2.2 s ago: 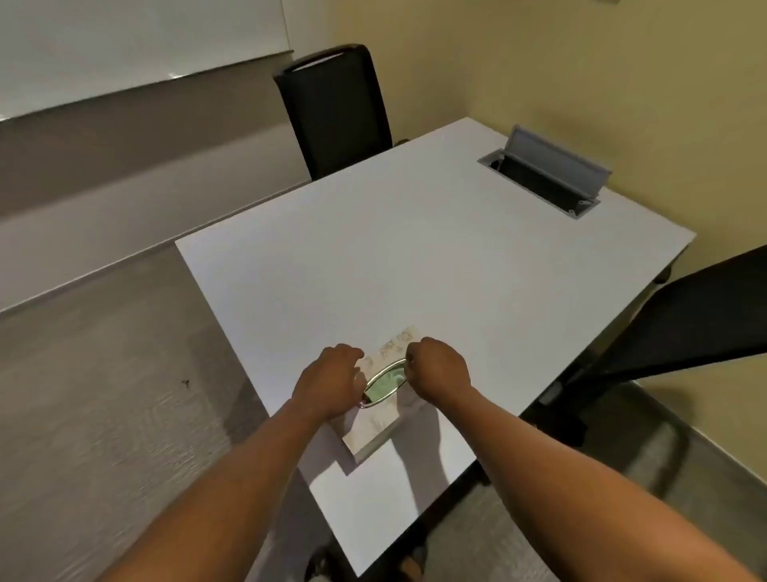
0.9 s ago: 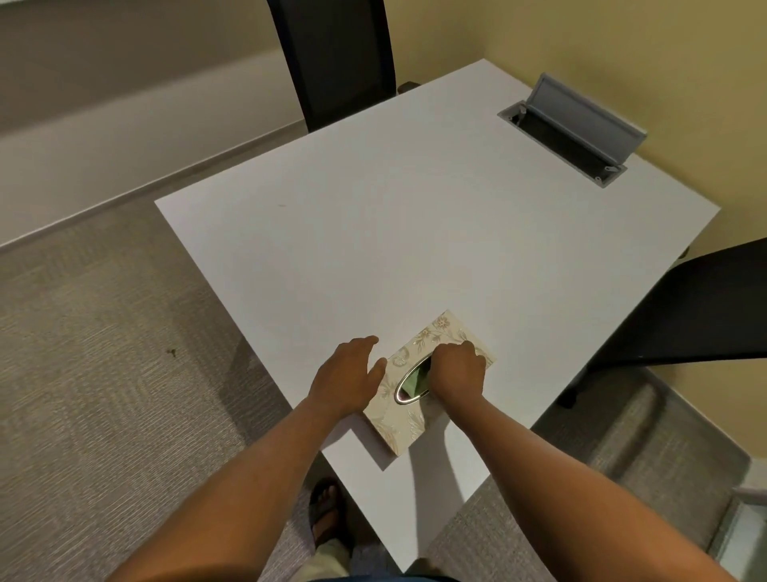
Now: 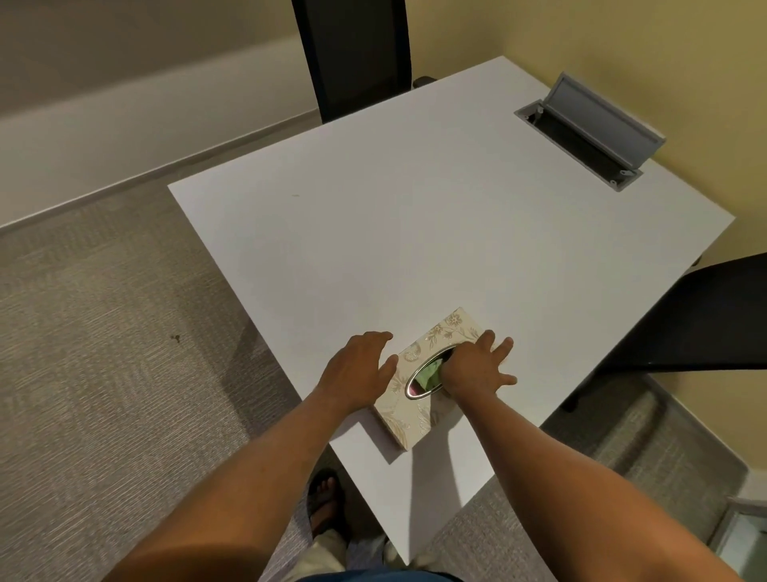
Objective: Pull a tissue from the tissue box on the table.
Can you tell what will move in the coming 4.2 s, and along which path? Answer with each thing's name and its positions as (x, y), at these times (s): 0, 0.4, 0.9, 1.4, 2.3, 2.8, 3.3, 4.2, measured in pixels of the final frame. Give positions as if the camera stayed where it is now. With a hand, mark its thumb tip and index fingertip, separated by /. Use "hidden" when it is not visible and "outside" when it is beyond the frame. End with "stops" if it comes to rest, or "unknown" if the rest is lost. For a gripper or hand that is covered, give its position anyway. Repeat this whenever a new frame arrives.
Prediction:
white tissue: hidden hidden hidden hidden (458, 370) (460, 354) (488, 352) (523, 366)
left hand: (394, 355)/(388, 330) (400, 355)/(396, 329) (428, 377)/(411, 332) (436, 374)/(405, 335) (420, 389)/(400, 333) (421, 385)/(398, 330) (423, 390)/(405, 330) (419, 398)/(425, 385)
right hand: (457, 372)/(458, 362) (454, 367)/(453, 364) (451, 364)/(450, 362) (452, 365)/(452, 369) (472, 361)/(467, 367) (491, 342)/(486, 346) (518, 340)/(518, 348) (555, 362)/(550, 368)

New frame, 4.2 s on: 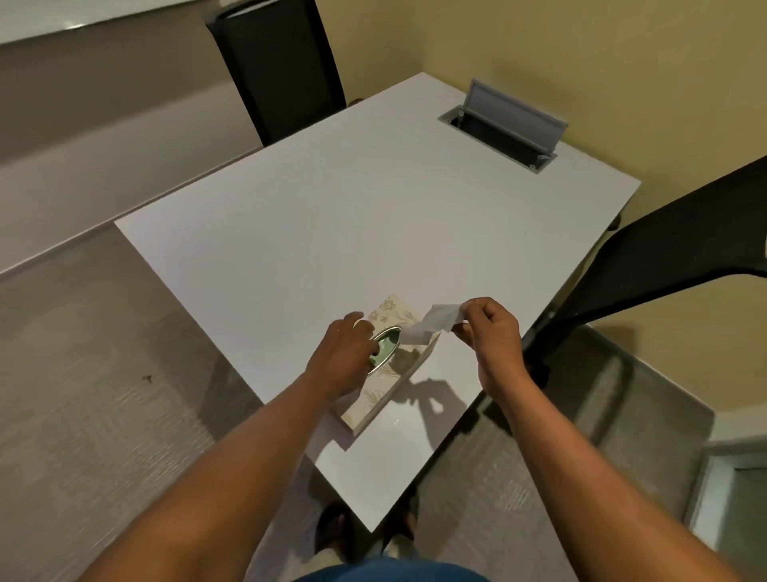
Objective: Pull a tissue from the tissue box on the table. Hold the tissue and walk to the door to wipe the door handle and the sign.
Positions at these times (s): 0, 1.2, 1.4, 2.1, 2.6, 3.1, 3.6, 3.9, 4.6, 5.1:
white tissue: (436, 319) (732, 464) outside outside hidden hidden hidden hidden hidden hidden
left hand: (363, 373)/(368, 361) (734, 459)/(735, 458) outside outside unknown
right hand: (463, 311)/(457, 315) (766, 482)/(761, 485) outside outside unknown

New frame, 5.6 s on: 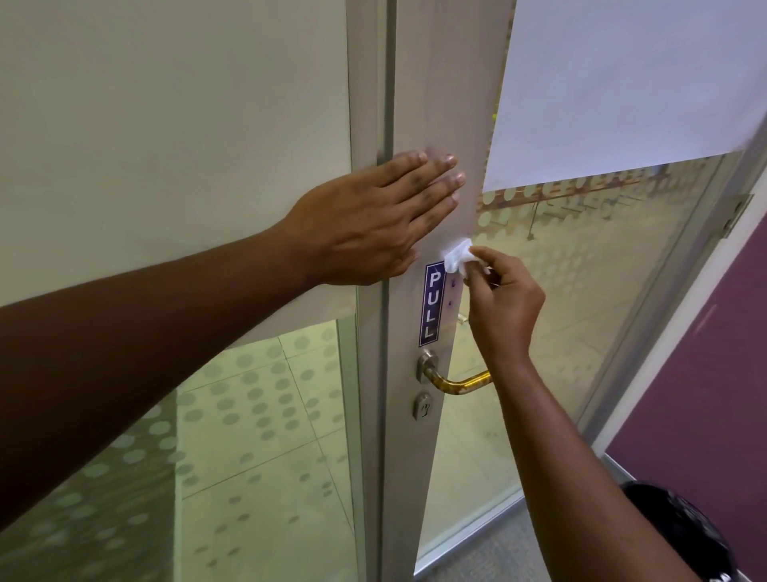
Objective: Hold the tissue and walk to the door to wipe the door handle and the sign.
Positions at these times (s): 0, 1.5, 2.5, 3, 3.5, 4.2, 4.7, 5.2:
white tissue: (459, 257) (450, 286) (453, 275) (455, 260) (447, 308) (449, 281) (451, 257) (451, 266)
right hand: (472, 262)/(473, 244) (453, 293)/(457, 282) (456, 276)/(458, 268) (457, 274)/(463, 251) (444, 317)/(445, 308) (444, 293)/(445, 287) (452, 268)/(447, 262) (452, 278)/(455, 264)

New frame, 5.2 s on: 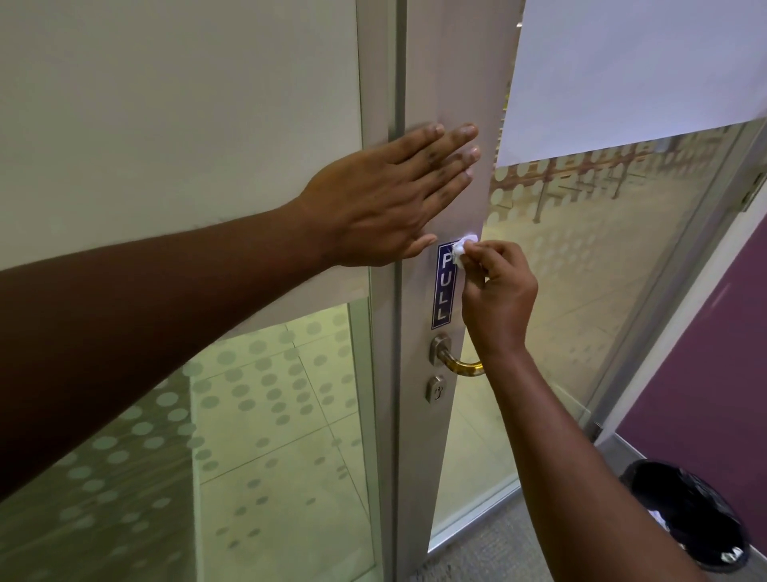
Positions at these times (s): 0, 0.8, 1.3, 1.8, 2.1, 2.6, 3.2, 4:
white tissue: (464, 246) (457, 269) (452, 277) (462, 290) (514, 297) (508, 336) (515, 348) (508, 355)
right hand: (466, 258)/(468, 243) (464, 269)/(465, 258) (462, 291)/(463, 276) (467, 296)/(466, 285) (520, 291)/(515, 289) (526, 332)/(508, 328) (522, 354)/(510, 345) (508, 356)/(507, 346)

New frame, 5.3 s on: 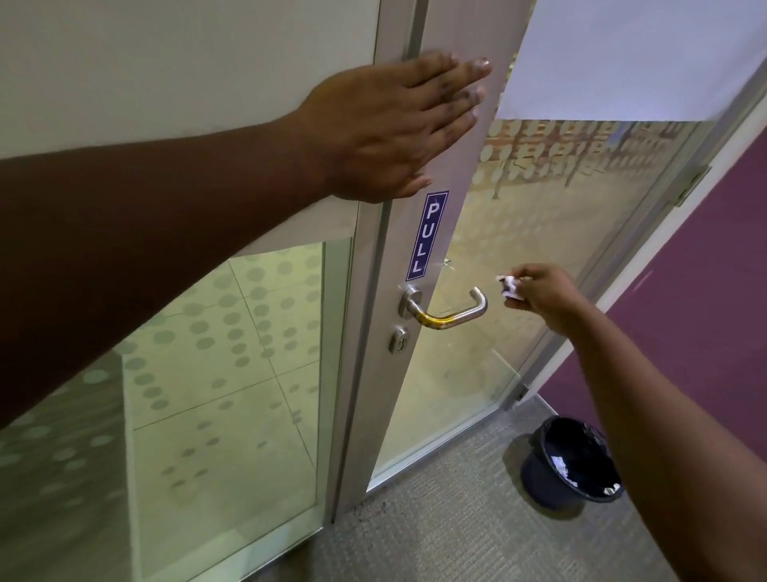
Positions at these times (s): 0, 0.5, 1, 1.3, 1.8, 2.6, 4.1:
white tissue: (511, 287) (468, 302) (470, 305) (460, 310) (494, 305) (482, 307) hidden
right hand: (513, 285)/(500, 282) (473, 302)/(467, 295) (455, 316)/(460, 303) (452, 323)/(456, 304) (497, 298)/(491, 292) (484, 304)/(470, 303) (427, 323)/(413, 301)

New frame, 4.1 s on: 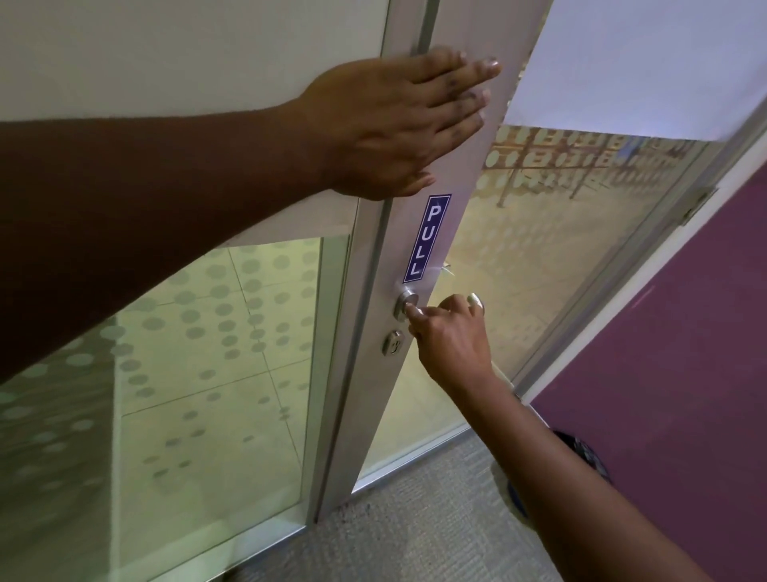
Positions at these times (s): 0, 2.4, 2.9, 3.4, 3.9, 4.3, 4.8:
white tissue: hidden (448, 329) (450, 304) (414, 321) (469, 293) (458, 317) (449, 317)
right hand: (421, 327)/(409, 304) (465, 333)/(458, 324) (456, 311)/(454, 292) (427, 316)/(420, 314) (468, 300)/(466, 277) (461, 322)/(456, 309) (456, 324)/(455, 316)

